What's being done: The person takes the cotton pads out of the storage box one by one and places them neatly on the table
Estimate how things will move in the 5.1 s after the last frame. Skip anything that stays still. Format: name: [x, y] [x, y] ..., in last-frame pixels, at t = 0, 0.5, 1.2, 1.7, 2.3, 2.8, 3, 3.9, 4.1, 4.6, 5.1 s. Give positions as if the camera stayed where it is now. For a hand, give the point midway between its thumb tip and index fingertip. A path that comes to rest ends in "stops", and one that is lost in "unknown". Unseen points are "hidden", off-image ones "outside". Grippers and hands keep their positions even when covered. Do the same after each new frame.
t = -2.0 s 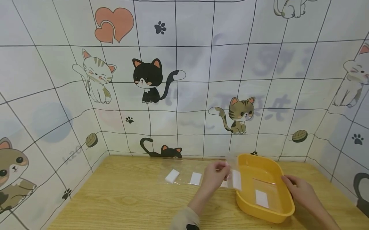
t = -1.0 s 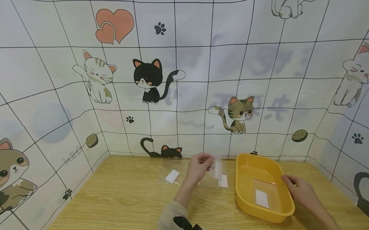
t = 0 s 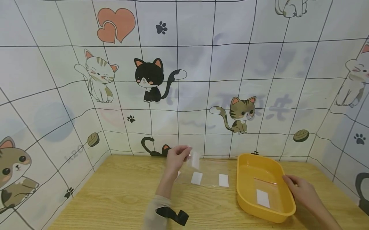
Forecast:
clear zip bag with white cotton pad: [194, 158] [184, 160] [166, 161] [158, 166] [152, 170] [152, 172] stops
left hand: [193, 149] [182, 150] [165, 152] [156, 157] [147, 161] [145, 163] [145, 164] [146, 166] [145, 165] [151, 158] [158, 155]

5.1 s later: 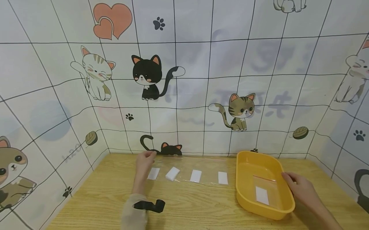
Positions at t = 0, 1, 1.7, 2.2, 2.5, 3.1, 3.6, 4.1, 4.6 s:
left hand: [157, 153] [177, 150] [193, 151] [206, 153] [211, 154] [222, 156] [233, 158] [242, 164] [250, 168]

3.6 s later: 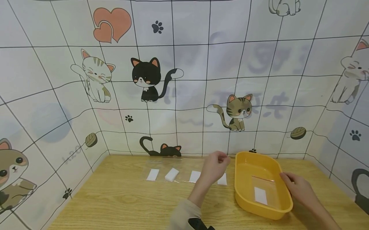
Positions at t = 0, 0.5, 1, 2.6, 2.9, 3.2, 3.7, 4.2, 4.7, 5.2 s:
left hand: [232, 158] [240, 164] [248, 169] [259, 184] [260, 183] [262, 184] [262, 187] [264, 186] [265, 185] [263, 180]

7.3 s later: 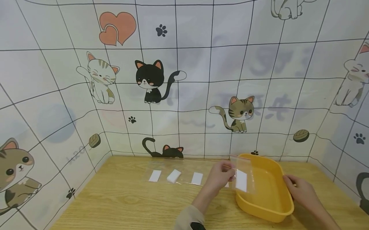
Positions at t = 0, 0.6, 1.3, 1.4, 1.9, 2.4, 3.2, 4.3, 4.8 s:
clear zip bag with white cotton pad: [243, 178] [236, 179] [228, 179] [226, 180] [220, 181] [217, 186] [209, 196] [205, 204] [205, 206]
left hand: [238, 170] [231, 171] [224, 172] [223, 172] [217, 174] [213, 178] [207, 186] [199, 196] [198, 200]

